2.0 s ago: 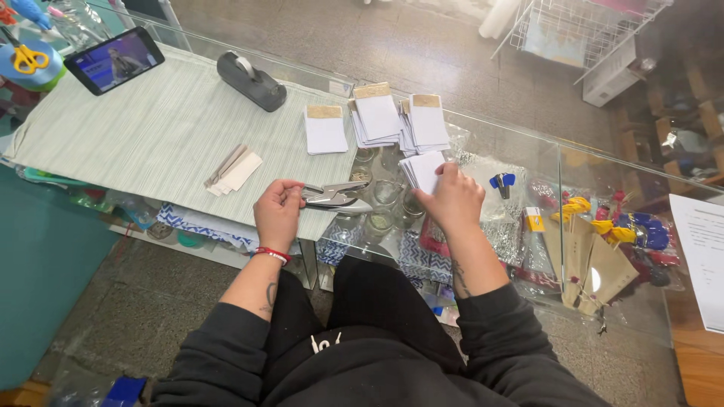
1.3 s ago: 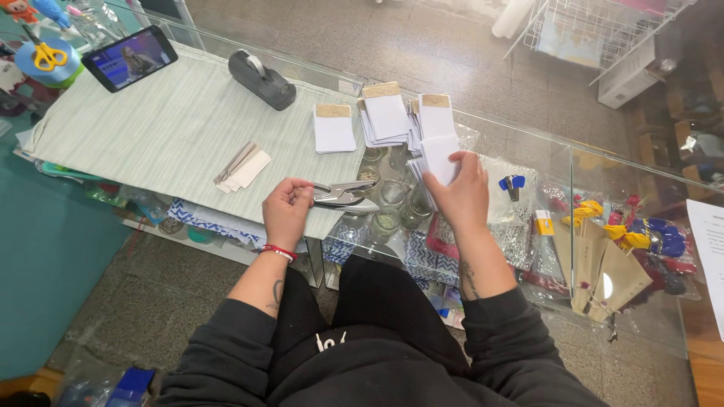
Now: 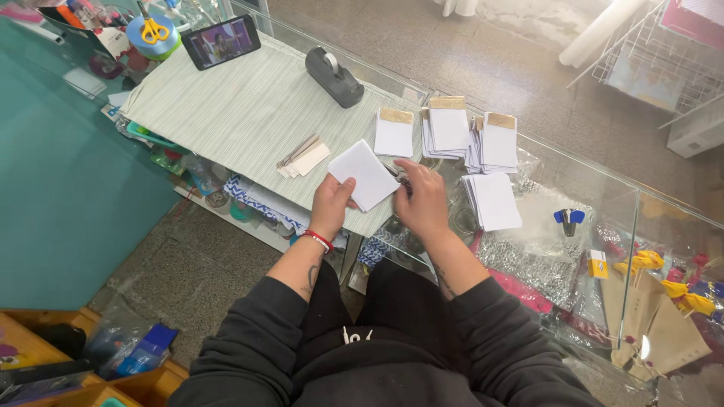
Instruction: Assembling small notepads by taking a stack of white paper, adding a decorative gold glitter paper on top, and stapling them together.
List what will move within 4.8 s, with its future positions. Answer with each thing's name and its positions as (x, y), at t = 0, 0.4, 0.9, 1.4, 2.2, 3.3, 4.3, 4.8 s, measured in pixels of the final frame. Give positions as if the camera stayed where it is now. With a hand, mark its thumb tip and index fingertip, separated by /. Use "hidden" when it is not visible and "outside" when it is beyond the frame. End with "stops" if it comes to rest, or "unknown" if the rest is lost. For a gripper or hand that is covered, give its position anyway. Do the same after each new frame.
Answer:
left hand: (351, 178)/(355, 177) (355, 184)/(356, 178) (358, 189)/(357, 176) (360, 192)/(362, 179) (356, 189)/(355, 175) (360, 188)/(355, 175) stops
right hand: (402, 189)/(396, 164) (392, 193)/(387, 172) (380, 199)/(382, 189) (383, 198)/(384, 191) (386, 194)/(383, 162) (383, 193)/(386, 191) (381, 195)/(385, 190) (386, 193)/(389, 181)

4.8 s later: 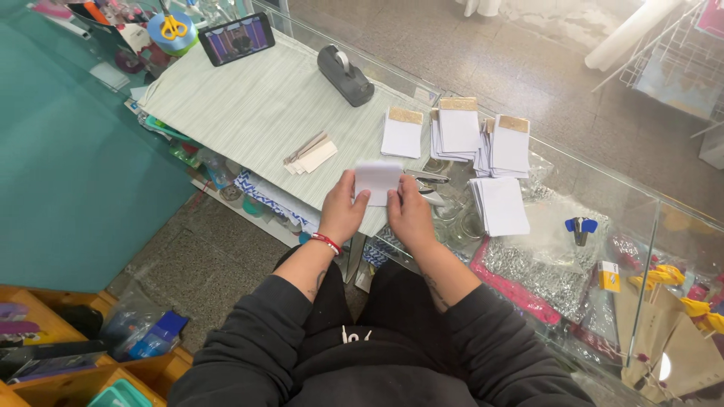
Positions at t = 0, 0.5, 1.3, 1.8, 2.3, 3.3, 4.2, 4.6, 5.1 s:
gold glitter paper strip: (319, 156) (319, 156) (325, 151) (327, 153) (350, 156) (365, 163) (369, 164) (369, 165) (359, 156)
left hand: (367, 191)/(361, 180) (314, 168)/(316, 147) (317, 166)/(318, 168) (313, 159)/(317, 157) (336, 160)/(344, 156) (361, 172)/(368, 153) (368, 165)/(374, 155) (368, 170)/(372, 161) (359, 160)/(359, 154)
right hand: (389, 194)/(393, 182) (390, 195)/(390, 179) (390, 195)/(388, 180) (389, 195)/(388, 180) (388, 196)/(386, 180) (389, 195)/(384, 177) (395, 193)/(388, 175) (393, 192)/(386, 172) (397, 185)/(383, 201)

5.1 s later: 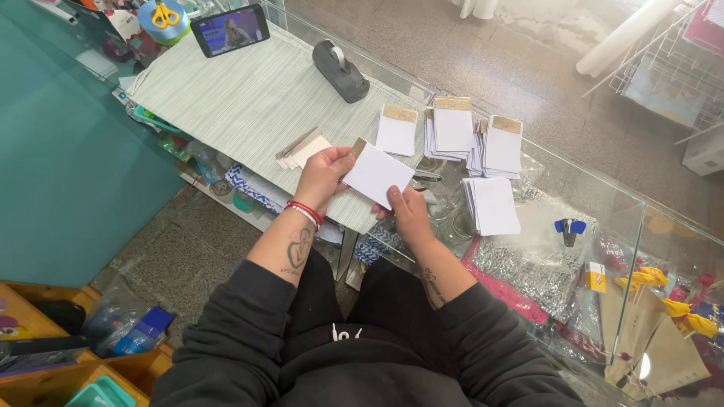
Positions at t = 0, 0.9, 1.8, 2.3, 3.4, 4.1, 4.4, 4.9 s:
stack of white paper sheets: (377, 174) (380, 179) (376, 180) (389, 163) (376, 161) (352, 143) (345, 140) (339, 135)
gold glitter paper strip: (354, 155) (356, 159) (350, 168) (362, 182) (374, 189) (363, 172) (360, 168) (357, 161)
metal plier stapler: (421, 181) (421, 181) (421, 181) (421, 181) (421, 181) (399, 185) (396, 183) (370, 184)
left hand: (353, 158)/(354, 152) (358, 165)/(362, 162) (352, 172)/(354, 174) (375, 183)/(369, 178) (372, 186)/(370, 184) (356, 169)/(355, 170) (353, 165)/(352, 166) (349, 159)/(348, 163)
right hand: (391, 185)/(377, 201) (388, 185)/(375, 216) (389, 187)/(373, 213) (374, 191)/(384, 203) (384, 186)/(385, 199) (379, 198)/(407, 164) (381, 193)/(401, 172) (362, 191)/(374, 178)

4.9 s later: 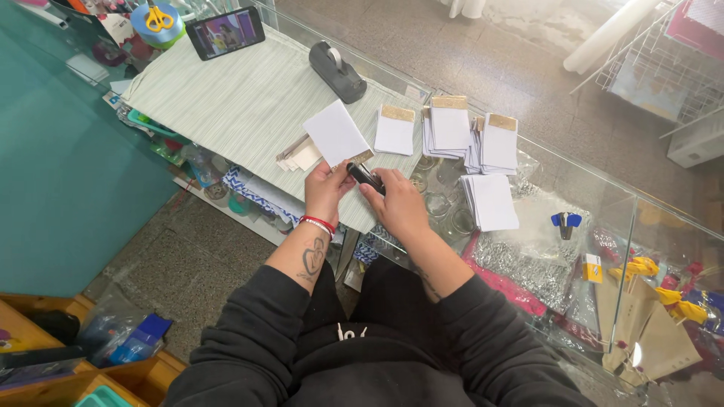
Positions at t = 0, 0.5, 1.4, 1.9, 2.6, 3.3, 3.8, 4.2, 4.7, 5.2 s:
stack of white paper sheets: (338, 135) (334, 137) (334, 133) (333, 135) (343, 139) (361, 152) (377, 187) (387, 142) (397, 130) (396, 126)
gold glitter paper strip: (356, 159) (357, 157) (358, 153) (354, 157) (354, 167) (356, 181) (354, 169) (382, 115) (402, 108) (403, 109)
metal plier stapler: (372, 182) (371, 177) (374, 175) (372, 177) (386, 185) (398, 190) stops
left hand: (349, 158)/(348, 161) (348, 162)/(348, 163) (351, 162)/(349, 164) (348, 163)/(346, 164) (356, 167)/(348, 163) (359, 178)/(355, 173) (352, 173)/(354, 175) (340, 162)/(339, 152) (347, 169)/(348, 157) (353, 172)/(358, 167)
right hand: (363, 189)/(373, 176) (361, 188)/(375, 189) (358, 185)/(371, 189) (358, 186)/(372, 189) (373, 199)/(397, 176) (395, 181)/(402, 145) (398, 180)/(396, 181) (405, 157)/(403, 152) (400, 145)/(413, 141) (386, 148)/(384, 130)

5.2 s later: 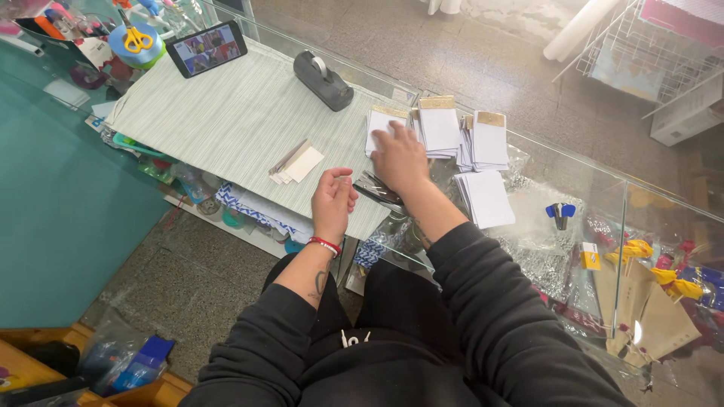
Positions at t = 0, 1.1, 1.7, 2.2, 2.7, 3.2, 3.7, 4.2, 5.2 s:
stack of white paper sheets: (489, 200) (482, 187) (490, 194) (491, 194) (499, 194) (508, 189) (389, 188) (358, 187) (360, 187)
left hand: (346, 179)/(351, 174) (379, 209)/(385, 206) (378, 208)/(384, 205) (377, 208)/(383, 205) (377, 208)/(383, 205) (379, 207)/(383, 205) (377, 199)/(372, 184) (345, 187)/(344, 180) (353, 186)/(353, 180)
right hand: (377, 153)/(374, 134) (471, 192)/(469, 178) (475, 211)/(503, 195) (472, 211)/(499, 196) (479, 211)/(510, 188) (476, 207)/(538, 173) (405, 188)/(404, 183) (371, 192)/(370, 180) (373, 198)/(379, 167)

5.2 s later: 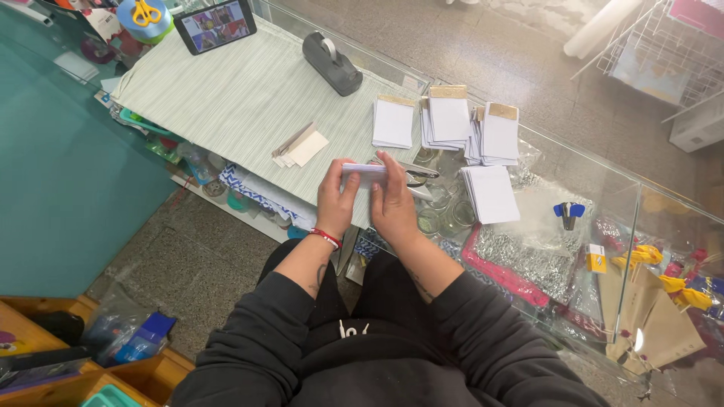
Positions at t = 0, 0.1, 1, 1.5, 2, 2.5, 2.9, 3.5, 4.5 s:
stack of white paper sheets: (363, 173) (361, 172) (365, 176) (365, 173) (360, 175) (354, 178) (354, 179) (358, 182) (357, 187)
gold glitter paper strip: (305, 147) (305, 147) (305, 147) (305, 147) (305, 147) (310, 142) (325, 150) (355, 155) (351, 163)
left hand: (356, 172)/(357, 167) (356, 172)/(356, 165) (354, 175)/(353, 165) (353, 178)/(352, 167) (315, 156)/(309, 137) (301, 151)/(301, 152) (312, 148)/(317, 142) (341, 164)/(353, 157) (347, 172)/(354, 155)
right hand: (376, 186)/(384, 154) (376, 184)/(376, 155) (380, 182)/(375, 172) (376, 185)/(376, 171) (376, 186)/(382, 159) (374, 186)/(373, 159) (372, 188)/(372, 160) (372, 187)/(371, 168) (372, 189)/(366, 173)

